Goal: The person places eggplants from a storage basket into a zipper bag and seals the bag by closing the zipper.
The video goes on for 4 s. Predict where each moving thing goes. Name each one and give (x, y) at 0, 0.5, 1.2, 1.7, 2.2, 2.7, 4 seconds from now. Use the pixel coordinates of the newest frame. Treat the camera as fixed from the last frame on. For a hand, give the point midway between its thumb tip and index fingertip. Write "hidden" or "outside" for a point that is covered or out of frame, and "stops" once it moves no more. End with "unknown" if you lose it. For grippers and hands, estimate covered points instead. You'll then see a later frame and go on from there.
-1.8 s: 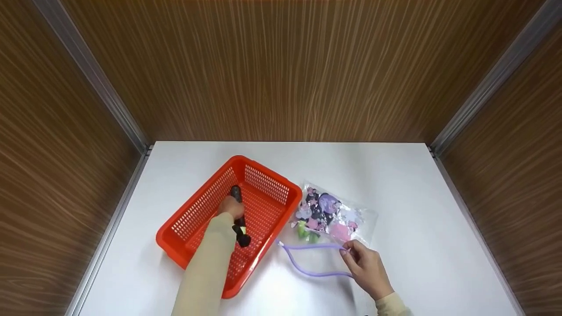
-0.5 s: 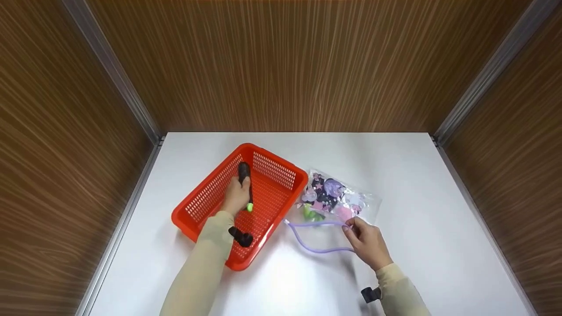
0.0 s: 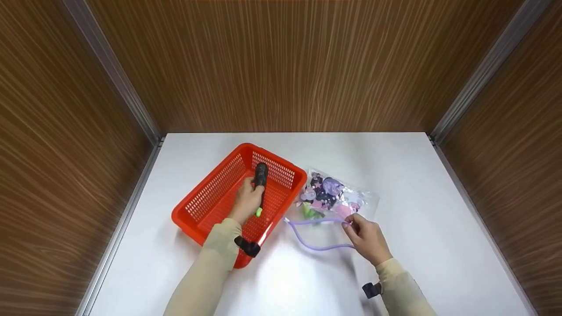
dark purple eggplant with green stem: (260, 184) (276, 190) (304, 209) (320, 229) (325, 230) (329, 230) (334, 226)
left hand: (265, 180) (281, 188) (306, 209) (319, 229) (324, 231) (330, 231) (341, 227)

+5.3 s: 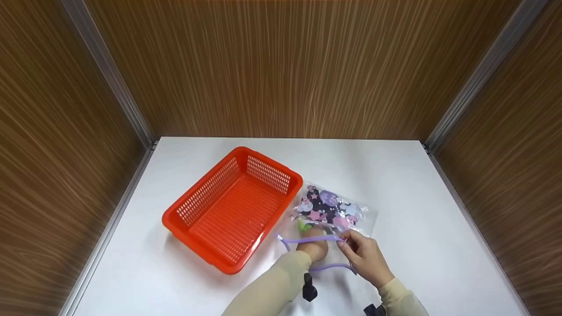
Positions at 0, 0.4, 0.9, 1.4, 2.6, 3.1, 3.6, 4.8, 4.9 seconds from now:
clear printed zipper bag with purple seal: (330, 226) (331, 225) (332, 224) (334, 223) (337, 222) (337, 221) (338, 222) (344, 222) (344, 222)
left hand: (313, 249) (331, 237) (338, 247) (314, 240) (304, 240) (311, 248) (314, 247) stops
right hand: (343, 240) (345, 238) (347, 237) (354, 231) (364, 230) (367, 232) (352, 235) (320, 252) (320, 252)

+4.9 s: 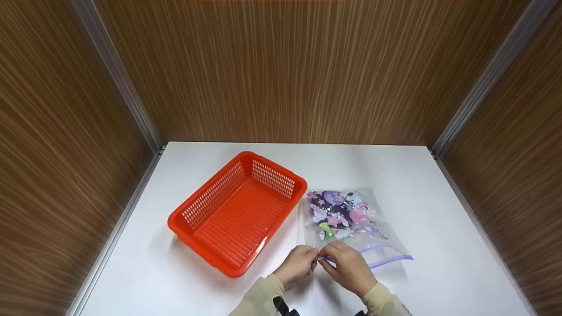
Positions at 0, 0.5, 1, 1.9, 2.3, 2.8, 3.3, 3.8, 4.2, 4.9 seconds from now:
left hand: (322, 253) (323, 254) (322, 254) (315, 250) (311, 250) (307, 249) (303, 246) (303, 247) (303, 247) (311, 246)
right hand: (325, 256) (328, 255) (329, 255) (341, 255) (345, 254) (351, 256) (361, 256) (377, 258) (388, 259) (400, 260)

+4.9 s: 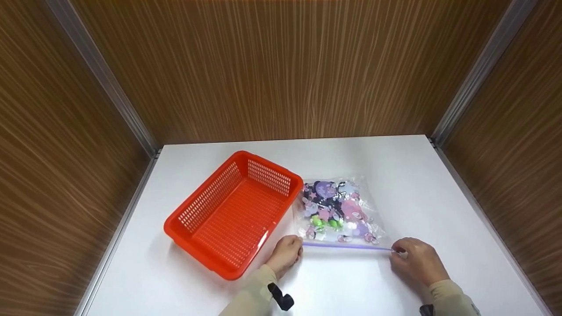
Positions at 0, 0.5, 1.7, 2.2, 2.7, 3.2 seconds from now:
clear printed zipper bag with purple seal: (341, 214) (349, 212) (351, 201) stops
left hand: (307, 241) (316, 237) (318, 232) (317, 235) (317, 238) (322, 246)
right hand: (397, 250) (404, 251) (400, 237) stops

